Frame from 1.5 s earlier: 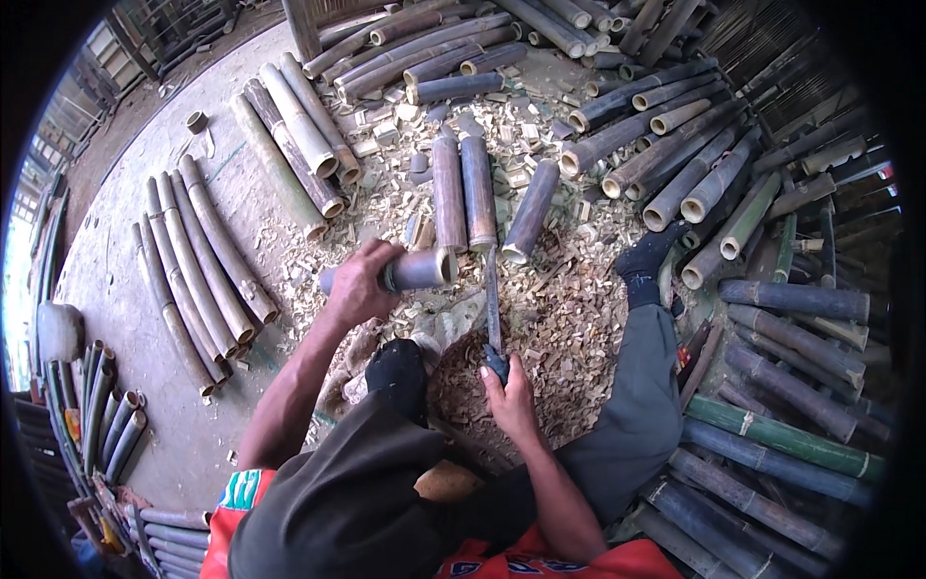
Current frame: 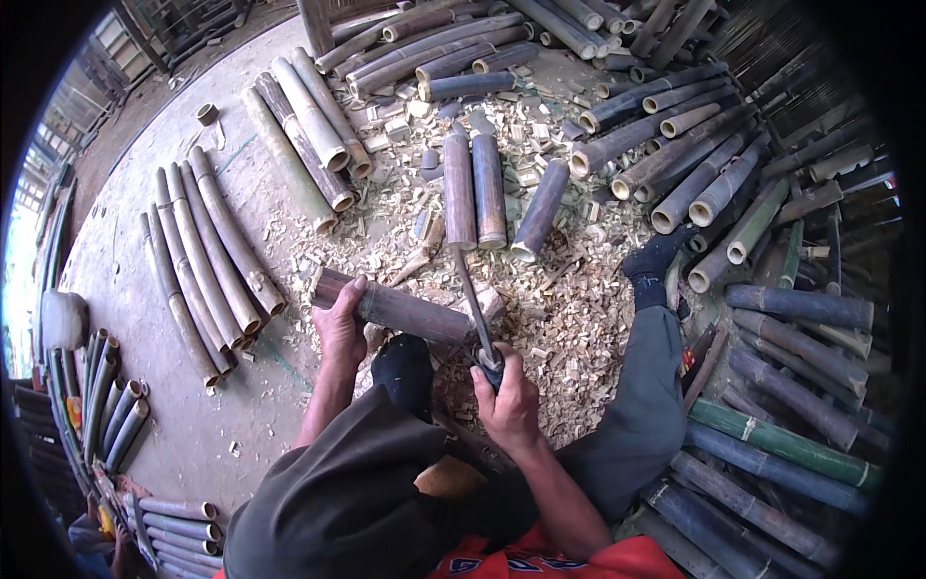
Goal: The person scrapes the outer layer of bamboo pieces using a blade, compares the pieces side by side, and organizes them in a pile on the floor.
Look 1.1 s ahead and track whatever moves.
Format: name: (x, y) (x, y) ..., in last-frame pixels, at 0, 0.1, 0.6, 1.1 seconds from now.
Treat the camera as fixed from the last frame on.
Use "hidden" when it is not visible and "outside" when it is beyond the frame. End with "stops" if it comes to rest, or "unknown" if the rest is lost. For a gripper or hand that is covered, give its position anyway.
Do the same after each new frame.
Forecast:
long knife with dark handle: (477, 317) (470, 312) (467, 306) (473, 291)

